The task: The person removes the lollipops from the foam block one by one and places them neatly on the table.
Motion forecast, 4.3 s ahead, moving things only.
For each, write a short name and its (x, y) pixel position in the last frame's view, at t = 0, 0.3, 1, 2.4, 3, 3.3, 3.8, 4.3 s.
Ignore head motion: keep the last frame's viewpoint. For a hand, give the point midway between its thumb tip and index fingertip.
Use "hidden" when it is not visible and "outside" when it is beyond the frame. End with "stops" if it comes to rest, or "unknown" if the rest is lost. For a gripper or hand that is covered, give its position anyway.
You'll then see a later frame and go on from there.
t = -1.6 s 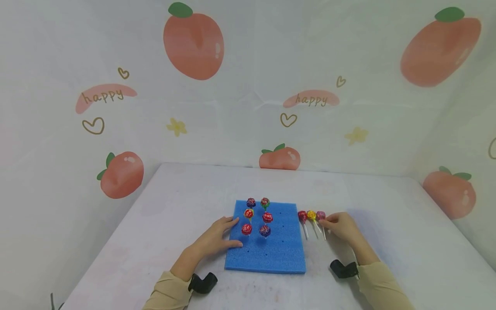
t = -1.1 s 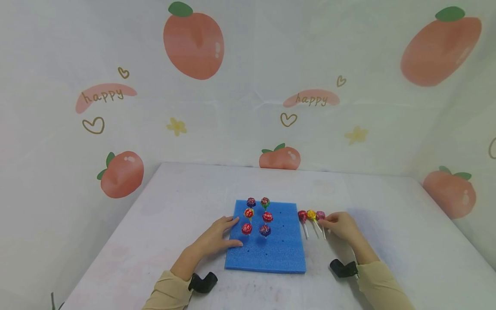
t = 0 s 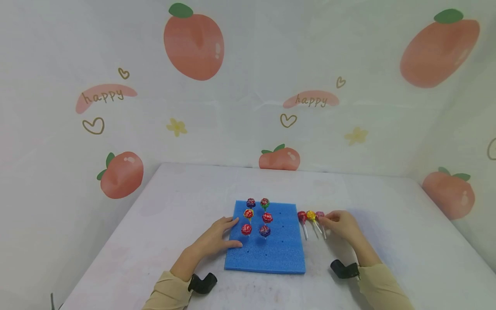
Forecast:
right hand: (322, 223) (314, 220) (280, 233) (263, 239) stops

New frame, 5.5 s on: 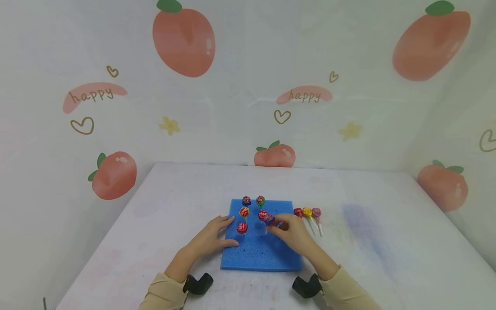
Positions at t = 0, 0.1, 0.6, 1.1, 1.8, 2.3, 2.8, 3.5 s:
purple lollipop: (270, 220) (271, 220) (276, 214) (284, 208) (293, 201) (297, 200) (310, 196) (321, 196)
right hand: (265, 230) (266, 229) (271, 223) (279, 217) (289, 211) (294, 211) (308, 206) (319, 207)

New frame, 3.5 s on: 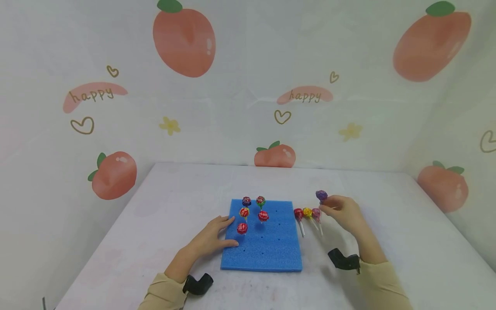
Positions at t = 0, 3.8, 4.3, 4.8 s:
purple lollipop: (322, 196) (327, 213) stops
right hand: (319, 208) (329, 228) stops

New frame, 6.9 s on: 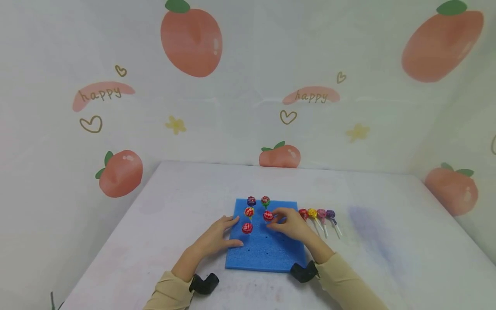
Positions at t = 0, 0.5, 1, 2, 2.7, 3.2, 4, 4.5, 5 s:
red lollipop: (268, 216) (268, 216) (268, 217) (271, 214) (279, 214) (288, 213) (303, 212) (313, 211) (323, 210)
right hand: (267, 223) (264, 225) (263, 223) (266, 221) (274, 222) (283, 222) (299, 222) (310, 221) (319, 220)

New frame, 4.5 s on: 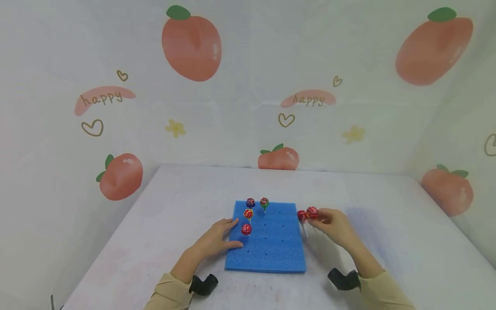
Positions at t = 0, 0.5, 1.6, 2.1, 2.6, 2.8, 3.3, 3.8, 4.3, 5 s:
red lollipop: (312, 212) (321, 211) (339, 209) (343, 210) (344, 212) (343, 213) (341, 214) stops
right hand: (308, 222) (317, 221) (336, 220) (343, 221) (344, 223) (344, 223) (343, 224) (342, 225) stops

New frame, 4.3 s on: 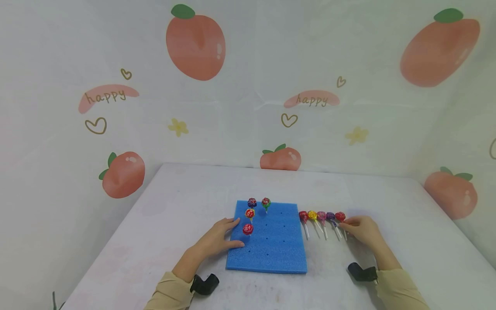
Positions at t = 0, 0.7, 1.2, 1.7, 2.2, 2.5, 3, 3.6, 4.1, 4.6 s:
right hand: (342, 228) (342, 229) (343, 227) (345, 223) (331, 215) (314, 213) (288, 212) (269, 210) (264, 210) (262, 212)

